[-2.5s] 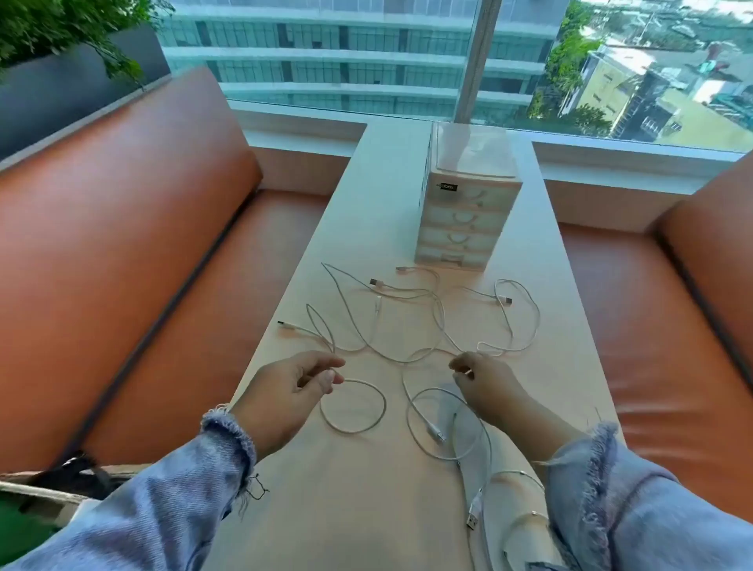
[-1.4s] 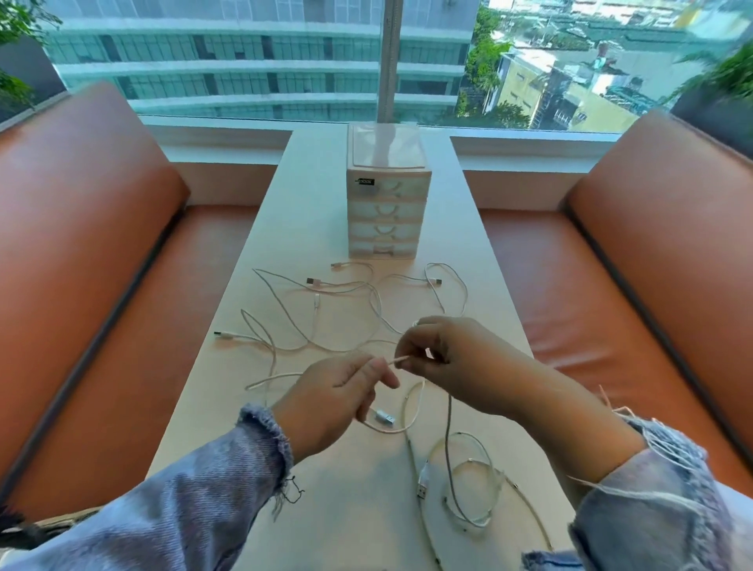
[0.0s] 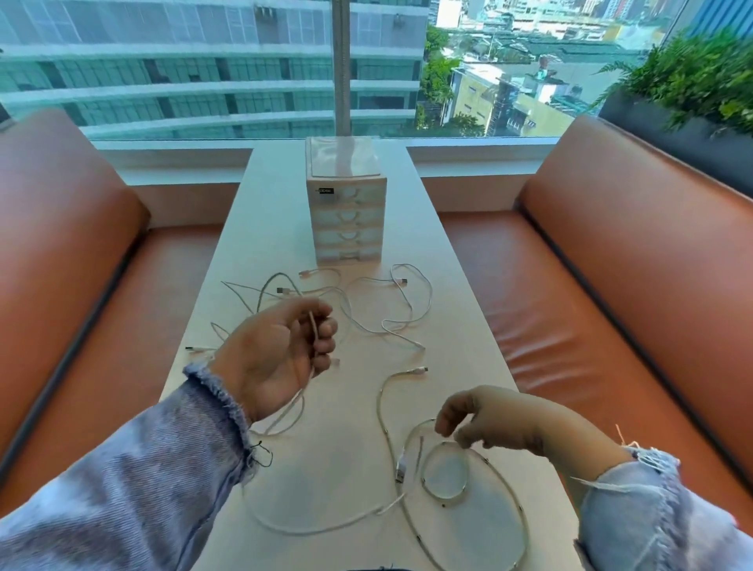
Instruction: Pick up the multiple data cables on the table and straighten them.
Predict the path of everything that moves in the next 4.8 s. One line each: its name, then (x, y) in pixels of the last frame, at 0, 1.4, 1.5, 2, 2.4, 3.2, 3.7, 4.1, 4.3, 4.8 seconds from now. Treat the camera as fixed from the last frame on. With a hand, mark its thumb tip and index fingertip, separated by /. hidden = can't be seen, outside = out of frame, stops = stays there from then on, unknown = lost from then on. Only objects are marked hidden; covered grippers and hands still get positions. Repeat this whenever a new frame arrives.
white data cable: (308, 371) (277, 334) (267, 330) (298, 378) (324, 365) (329, 359) (311, 350) (313, 336) stops
worn beige data cable: (459, 471) (387, 443) (395, 445) (411, 409) (377, 408) (342, 443) (357, 437) (351, 440) (351, 441) (349, 433)
white data cable: (394, 306) (394, 306) (394, 306) (394, 306) (394, 306) (394, 306) (394, 306) (396, 293) (401, 298) (400, 286)
left hand: (323, 305)/(328, 314) (280, 329)/(298, 343) (270, 329)/(285, 344) (323, 326)/(330, 357) (341, 348)/(366, 364) (331, 360)/(343, 381) (315, 351)/(317, 369) (308, 341)/(314, 357) (310, 341)/(313, 360) (320, 346)/(304, 366)
right hand: (462, 441)/(437, 436) (386, 436)/(393, 431) (384, 422)/(394, 429) (413, 333)/(410, 332) (386, 322)/(386, 316) (374, 345)/(377, 351) (425, 322)/(421, 328) (434, 319)/(418, 313) (435, 321)/(423, 320) (427, 309)/(431, 315)

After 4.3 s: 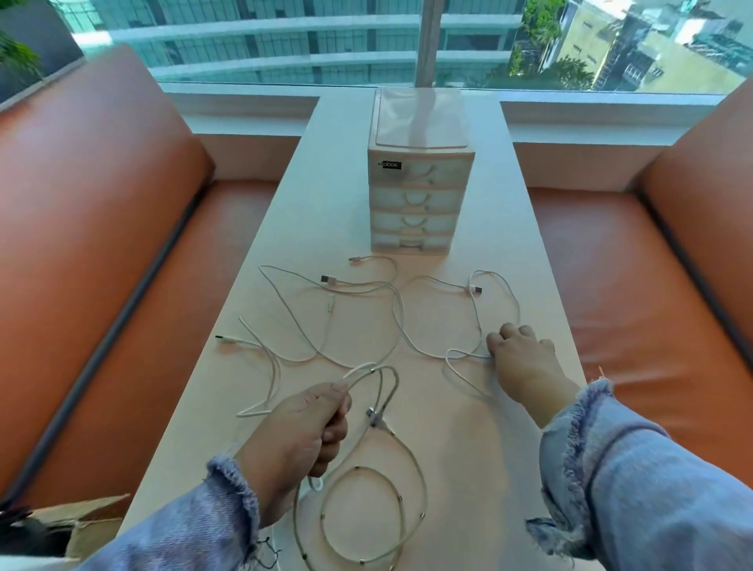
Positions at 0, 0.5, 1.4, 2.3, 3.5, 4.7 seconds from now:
white data cable: (347, 379) (338, 395) hidden hidden hidden hidden
worn beige data cable: (382, 477) (378, 502) outside outside outside (289, 535)
white data cable: (471, 330) (484, 364) hidden hidden hidden hidden
white data cable: (265, 359) (265, 359) (265, 359) (265, 359) (253, 382) (249, 406)
bunch of white data cables: hidden hidden (339, 534) (234, 566) (206, 509) (230, 457)
left hand: (342, 382)/(341, 415) (351, 404)/(323, 441) (352, 481)/(380, 507) (253, 482)/(203, 562) (232, 431)/(196, 475) (211, 384)/(204, 418)
right hand: (509, 351)/(493, 344) (507, 353)/(511, 362) (398, 481)/(393, 494) (310, 382)/(311, 397) (275, 374)/(264, 395) (388, 354)/(391, 354)

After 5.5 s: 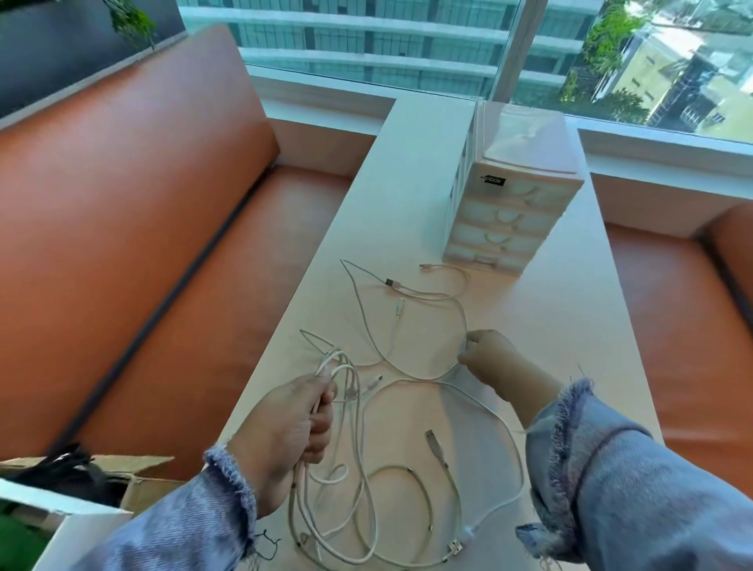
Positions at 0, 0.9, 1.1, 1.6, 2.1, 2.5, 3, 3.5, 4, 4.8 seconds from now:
worn beige data cable: (388, 518) (383, 535) (391, 547) hidden hidden hidden hidden hidden hidden hidden
white data cable: (412, 312) (440, 337) (434, 352) hidden hidden hidden hidden hidden hidden hidden
bunch of white data cables: (329, 436) (336, 433) (349, 435) (371, 503) outside (405, 568) (411, 525) outside (415, 519) (430, 507)
left hand: (328, 374)/(327, 399) (321, 354)/(325, 384) (341, 352)/(350, 379) (366, 384)/(376, 437) (359, 341)/(357, 430) (304, 346)/(287, 413) (310, 344)/(307, 426) (357, 361)/(360, 451) (360, 380)/(378, 385) (324, 375)/(336, 415)
right hand: (464, 353)/(464, 343) (473, 310)/(456, 305) (444, 353)/(422, 364) (396, 505)/(399, 536) outside/(362, 523) (470, 548)/outside (525, 499)/(526, 510) (464, 491)/(437, 500) (429, 501)/(418, 542) (484, 481)/(484, 499)

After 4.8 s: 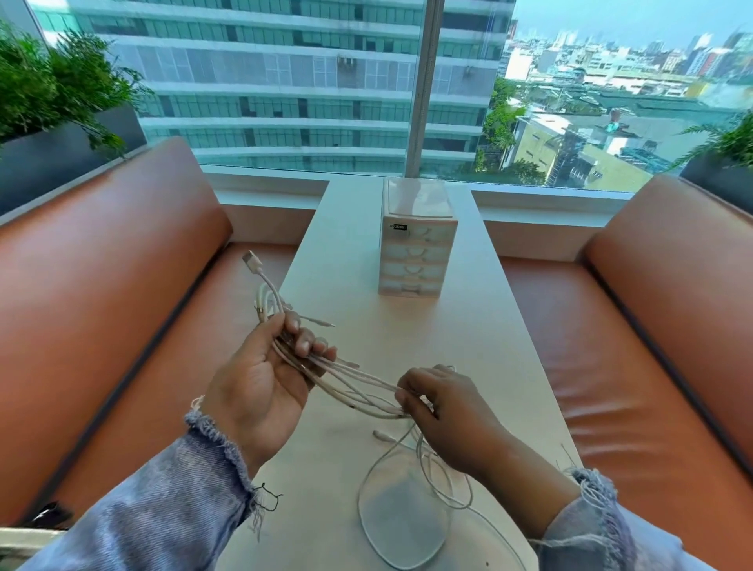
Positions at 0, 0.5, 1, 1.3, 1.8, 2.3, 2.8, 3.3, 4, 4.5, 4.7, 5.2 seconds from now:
bunch of white data cables: (359, 394) (366, 401) (371, 402) (366, 410) (329, 369) (343, 370) (351, 379) (349, 380) (351, 382) (352, 381) (354, 383) (329, 363)
left hand: (287, 312)/(295, 330) (281, 306)/(283, 335) (276, 306)/(280, 330) (278, 301)/(293, 312) (295, 310)/(315, 324) (282, 308)/(299, 325) (287, 315)/(305, 329) (283, 312)/(303, 322) (271, 305)/(288, 314) (264, 305)/(282, 314) (262, 299)/(277, 314) (271, 297)/(289, 310)
right hand: (397, 392)/(400, 405) (410, 394)/(415, 406) (454, 409)/(448, 417) (431, 414)/(404, 401) (337, 370)/(340, 387) (357, 372)/(366, 384) (373, 384)/(386, 394) (373, 385)/(386, 401) (392, 385)/(391, 388) (399, 383)/(403, 392) (405, 380)/(412, 395) (344, 381)/(333, 376)

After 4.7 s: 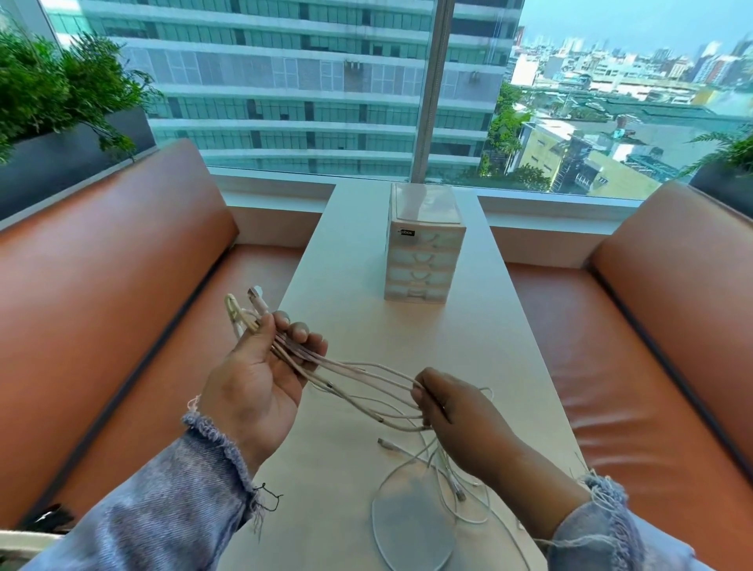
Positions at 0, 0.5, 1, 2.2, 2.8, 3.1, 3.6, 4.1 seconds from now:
bunch of white data cables: (362, 392) (338, 373) (350, 382) (345, 379) (333, 371) (335, 372) (337, 380) (344, 386)
left hand: (271, 306)/(287, 322) (280, 304)/(299, 318) (277, 307)/(291, 328) (277, 305)/(299, 307) (309, 316)/(326, 321) (307, 320)/(327, 329) (302, 323)/(320, 331) (292, 318)/(309, 326)
right hand: (413, 390)/(421, 405) (353, 391)/(341, 385) (390, 408)/(392, 416) (383, 374)/(366, 356) (343, 370)/(346, 375) (348, 375)/(358, 384) (351, 390)/(359, 388) (365, 398)/(381, 407)

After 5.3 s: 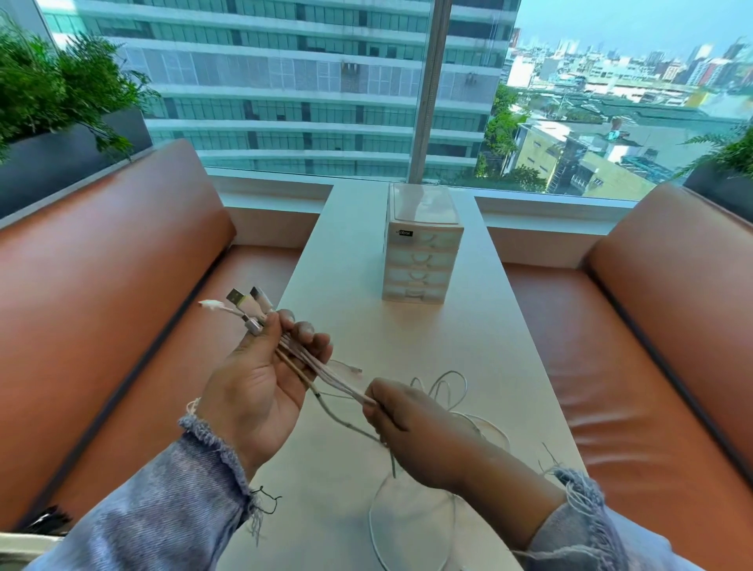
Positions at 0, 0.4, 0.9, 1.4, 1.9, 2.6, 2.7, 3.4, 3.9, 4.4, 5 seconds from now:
bunch of white data cables: (344, 391) (352, 401) (334, 378) (339, 383) (333, 374) (333, 383) (331, 384) (340, 387) (338, 396) (355, 370) (362, 385)
left hand: (276, 308)/(292, 323) (270, 305)/(282, 325) (299, 319)/(316, 331) (284, 308)/(304, 328) (321, 327)/(350, 354) (321, 321)/(331, 352) (316, 317)/(325, 348) (302, 310)/(315, 338) (279, 301)/(296, 330) (356, 335)/(379, 356) (253, 304)/(267, 324)
right hand: (363, 402)/(376, 418) (380, 414)/(397, 426) (336, 388)/(334, 395) (345, 393)/(372, 419) (328, 362)/(326, 378) (327, 385)/(336, 393) (327, 393)/(335, 387) (340, 390)/(363, 411) (341, 402)/(370, 422) (352, 378)/(366, 398) (424, 388)/(410, 390)

